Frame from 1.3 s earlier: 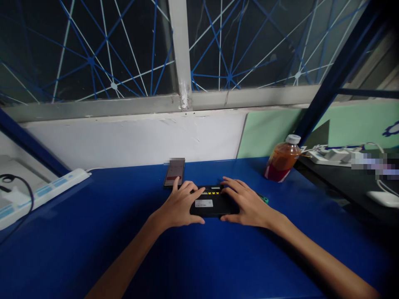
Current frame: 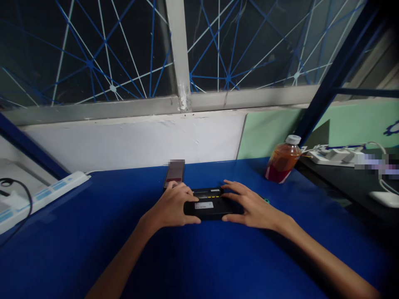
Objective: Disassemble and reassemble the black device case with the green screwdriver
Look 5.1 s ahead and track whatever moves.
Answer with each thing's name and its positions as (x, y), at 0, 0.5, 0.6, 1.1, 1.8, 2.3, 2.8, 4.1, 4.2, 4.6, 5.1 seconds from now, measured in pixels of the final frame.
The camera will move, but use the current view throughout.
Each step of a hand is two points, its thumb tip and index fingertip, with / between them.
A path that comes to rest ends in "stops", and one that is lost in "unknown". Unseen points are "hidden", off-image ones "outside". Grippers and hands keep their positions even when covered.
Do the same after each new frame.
black device case cover: (211, 204) (206, 200) (207, 199) (204, 194) (208, 188) (208, 194) stops
green circuit board on metal base: hidden hidden (208, 210) (205, 206) (208, 203) (212, 214) (216, 238) (212, 219) stops
green screwdriver: (266, 201) (266, 201) (266, 201) (266, 201) (266, 201) (266, 201) (266, 201) (266, 201) (266, 201) (245, 190) (248, 177)
left hand: (201, 223)/(200, 203) (199, 217)/(201, 198) (199, 217)/(201, 198) (195, 199)/(193, 194) (196, 187)/(196, 185) (197, 198)/(195, 203) (202, 218)/(194, 225) (199, 205)/(195, 211) (199, 205)/(195, 211) (196, 204)/(195, 209) (196, 203)/(197, 206)
right hand: (227, 220)/(222, 195) (225, 213)/(220, 199) (226, 209)/(219, 197) (227, 202)/(221, 190) (228, 194)/(226, 189) (229, 200)/(228, 205) (233, 228)/(248, 232) (224, 201)/(223, 201) (225, 201)/(224, 199) (244, 190)/(250, 187) (247, 181)/(248, 180)

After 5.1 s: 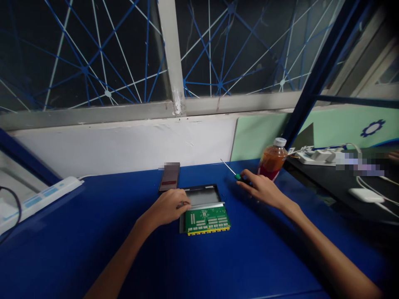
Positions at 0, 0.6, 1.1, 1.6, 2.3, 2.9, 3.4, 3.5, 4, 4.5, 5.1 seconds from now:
green screwdriver: (239, 178) (234, 170) (229, 178) (227, 180) (226, 181) stops
left hand: (190, 204)/(192, 207) (221, 191)/(225, 190) (224, 201)/(226, 202) (222, 201)/(224, 203) (222, 202)/(224, 204) (222, 202)/(222, 207) (220, 201)/(222, 204) (221, 201)/(222, 204) (222, 201)/(219, 204) (221, 203)/(222, 206) (222, 203)/(225, 206)
right hand: (239, 182)/(240, 181) (226, 170)/(234, 173) (220, 183)/(230, 184) (219, 186)/(230, 186) (218, 189)/(222, 185) (217, 190)/(218, 180) (216, 192)/(221, 192) stops

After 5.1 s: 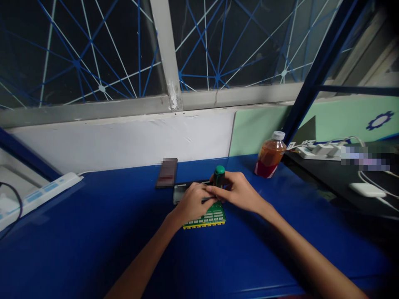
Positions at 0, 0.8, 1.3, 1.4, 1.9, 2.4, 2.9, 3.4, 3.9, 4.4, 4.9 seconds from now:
green screwdriver: (219, 178) (219, 177) (221, 180) (220, 180) (222, 179) (220, 178) (222, 178) (218, 176) (221, 174) (232, 165) (247, 157)
left hand: (217, 198)/(221, 202) (214, 198)/(220, 201) (217, 199)/(218, 202) (217, 199)/(217, 202) (216, 200)/(216, 205) (216, 199)/(218, 203) (217, 199)/(220, 200) (217, 198)/(218, 200) (212, 200)/(218, 201) (213, 195)/(219, 195) (238, 201)/(238, 197)
right hand: (210, 187)/(213, 188) (211, 186)/(212, 185) (210, 187)/(212, 185) (210, 187)/(212, 186) (210, 187)/(211, 184) (210, 187)/(211, 184) (211, 186)/(212, 184) (209, 186)/(212, 185) (212, 182)/(215, 183) (223, 170)/(225, 172) (240, 159)/(249, 167)

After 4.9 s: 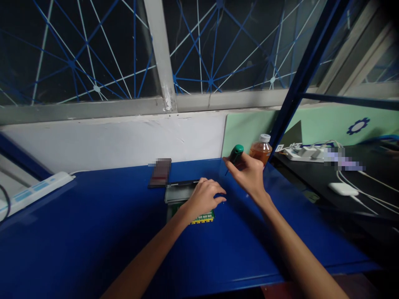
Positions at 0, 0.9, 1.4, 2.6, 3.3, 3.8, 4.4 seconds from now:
green screwdriver: (234, 158) (198, 189) (197, 189) (197, 191) (193, 189) (198, 192) (196, 191)
left hand: (226, 200)/(226, 195) (192, 212)/(194, 210) (193, 212)/(193, 211) (193, 213)/(194, 215) stops
right hand: (227, 159)/(235, 167) (188, 199)/(194, 200) (186, 201)/(194, 201) (185, 202)/(194, 202) (185, 203)/(196, 202) (186, 207)/(190, 200) (187, 206)/(191, 201)

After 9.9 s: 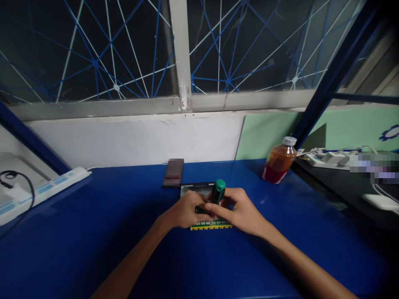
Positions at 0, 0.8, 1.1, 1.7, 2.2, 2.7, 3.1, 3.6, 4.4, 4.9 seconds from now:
green screwdriver: (218, 193) (218, 193) (220, 194) (218, 191) (220, 187) (217, 191) (217, 189) (217, 189) (218, 189) (231, 179)
left hand: (216, 220)/(215, 220) (215, 219)/(214, 219) (214, 218)/(214, 219) (215, 216)/(215, 218) (214, 220)/(217, 220) (206, 218)/(215, 217) (208, 221)/(217, 220) (214, 219)/(218, 218) (210, 218)/(215, 219) (215, 213)/(214, 212)
right hand: (208, 207)/(212, 208) (209, 207)/(213, 209) (208, 207)/(212, 208) (210, 208)/(214, 209) (213, 201)/(214, 203) (210, 204)/(211, 206) (210, 204)/(211, 206) (210, 205)/(213, 208) (210, 204)/(211, 203) (220, 191)/(220, 190)

